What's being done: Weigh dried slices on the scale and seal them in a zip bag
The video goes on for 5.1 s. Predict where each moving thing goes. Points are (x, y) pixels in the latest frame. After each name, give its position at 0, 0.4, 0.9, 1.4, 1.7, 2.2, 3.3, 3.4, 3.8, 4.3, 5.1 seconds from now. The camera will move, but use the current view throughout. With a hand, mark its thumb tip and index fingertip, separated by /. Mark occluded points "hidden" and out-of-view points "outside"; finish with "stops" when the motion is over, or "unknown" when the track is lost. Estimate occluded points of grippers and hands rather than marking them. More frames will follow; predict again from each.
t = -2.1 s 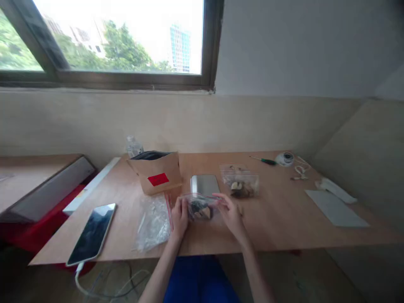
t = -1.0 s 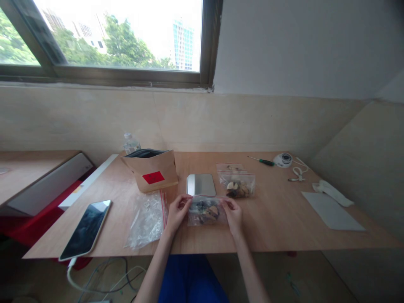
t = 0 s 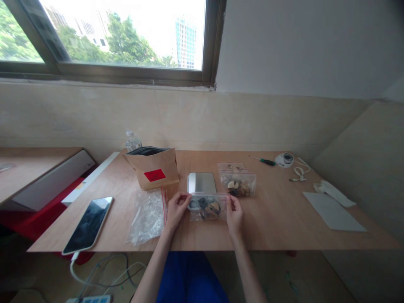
right hand: (229, 199)/(226, 197) (228, 199)/(225, 198) (222, 199)/(219, 197) (222, 199)/(220, 198) (222, 199)/(220, 198) (217, 201)/(216, 199) (210, 202)/(209, 201) (210, 201)/(209, 201) (212, 201)/(211, 200) (212, 200)/(211, 199) (206, 204)/(206, 202)

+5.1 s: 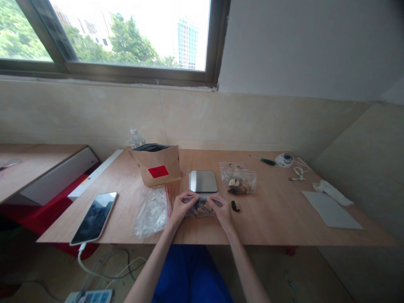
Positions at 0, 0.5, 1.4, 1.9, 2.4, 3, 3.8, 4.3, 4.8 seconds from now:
clear zip bag of dried slices: (202, 206) (199, 207) (195, 205) (241, 183) (243, 187) (240, 184) stops
kraft pouch with red label: (158, 165) (158, 165) (158, 165) (158, 165) (158, 165) (158, 165) (158, 165) (155, 169) (156, 181)
dark-rimmed dried slice: (235, 205) (235, 205) (235, 205) (235, 205) (235, 205) (234, 205) hidden hidden (202, 178)
left hand: (198, 198)/(198, 199) (198, 198)/(198, 199) (185, 191)/(192, 199) (176, 188)/(190, 197) (178, 188)/(190, 199) (177, 189)/(189, 196) (156, 152)/(154, 140) (161, 179)/(164, 173) (161, 198)/(161, 191)
right hand: (208, 199)/(207, 198) (205, 198)/(204, 199) (205, 193)/(200, 196) (256, 171)/(249, 176) (244, 188)/(247, 183) (231, 199)/(234, 193) (219, 191)/(215, 188) (224, 195)/(224, 188) (197, 177)/(195, 171)

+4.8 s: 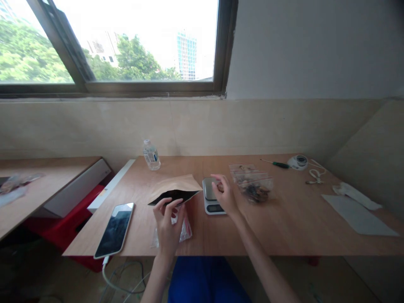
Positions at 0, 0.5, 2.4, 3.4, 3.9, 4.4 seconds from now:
kraft pouch with red label: (175, 190) (174, 190) (186, 191) (187, 190) (187, 185) (183, 185)
handful of dried slices: hidden hidden hidden hidden (184, 200) (222, 190)
left hand: (182, 208)/(180, 201) (173, 202)/(158, 193) (173, 195)/(172, 190) (177, 196)/(177, 191) (178, 192)/(178, 186) (171, 183)/(170, 179)
right hand: (214, 184)/(211, 178) (191, 207)/(183, 199) (174, 209)/(174, 205) (182, 204)/(176, 200) (180, 201)/(182, 197) (220, 183)/(215, 188)

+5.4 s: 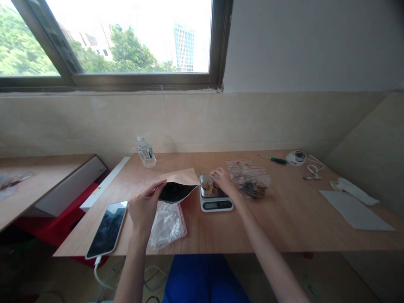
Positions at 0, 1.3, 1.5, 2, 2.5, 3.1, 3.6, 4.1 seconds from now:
left hand: (162, 184)/(163, 180) (164, 185)/(164, 181) (164, 185)/(164, 181) (164, 186)/(164, 181) (164, 185)/(165, 180) (170, 187)/(170, 183) (175, 193)/(177, 187) (174, 190)/(174, 184)
right hand: (210, 175)/(210, 175) (213, 176)/(211, 173) (203, 189)/(203, 183) (206, 182)/(203, 180) (212, 189)/(208, 190) (188, 203)/(179, 205) unknown

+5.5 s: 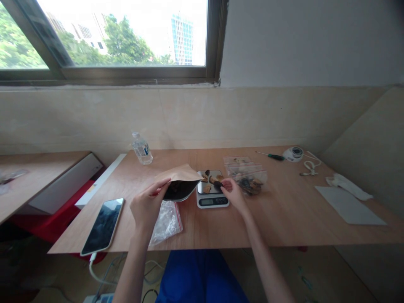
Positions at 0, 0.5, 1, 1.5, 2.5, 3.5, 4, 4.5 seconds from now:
left hand: (167, 184)/(165, 180) (167, 185)/(167, 180) (171, 191)/(172, 185) (172, 192)/(173, 187) (159, 178)/(157, 174) (165, 186)/(164, 182) (167, 188)/(167, 183) (167, 189)/(168, 184)
right hand: (222, 187)/(222, 184) (224, 189)/(217, 187) (177, 197)/(171, 192) (172, 195)/(170, 193) (208, 184)/(202, 183) unknown

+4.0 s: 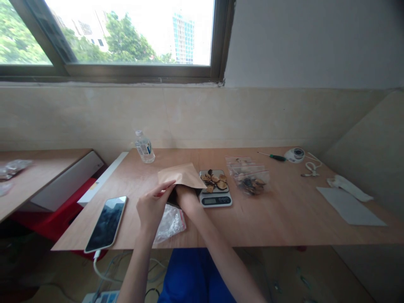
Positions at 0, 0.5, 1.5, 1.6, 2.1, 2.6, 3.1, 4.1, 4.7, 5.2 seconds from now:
kraft pouch with red label: (180, 178) (181, 178) (176, 179) (177, 179) (178, 179) (174, 178) (176, 161) stops
tan dried slice: hidden (180, 199) (206, 185) (206, 185) (206, 185) (206, 185) (206, 185) (206, 185) hidden hidden
empty clear zip bag: (171, 221) (171, 221) (171, 221) (171, 221) (171, 221) (171, 221) (171, 221) (192, 194) (206, 190) (200, 185)
left hand: (172, 186)/(172, 181) (172, 188)/(172, 183) (163, 180)/(162, 177) (163, 180)/(162, 177) (165, 181)/(164, 177) (161, 177)/(157, 175) unknown
right hand: (176, 186)/(170, 178) (181, 201)/(173, 202) (206, 187)/(203, 187) (207, 189)/(203, 187) (234, 203)/(226, 203) (234, 204)/(227, 204) (234, 204)/(227, 204) (201, 208)/(199, 201) (217, 197)/(217, 203) (213, 185)/(215, 175)

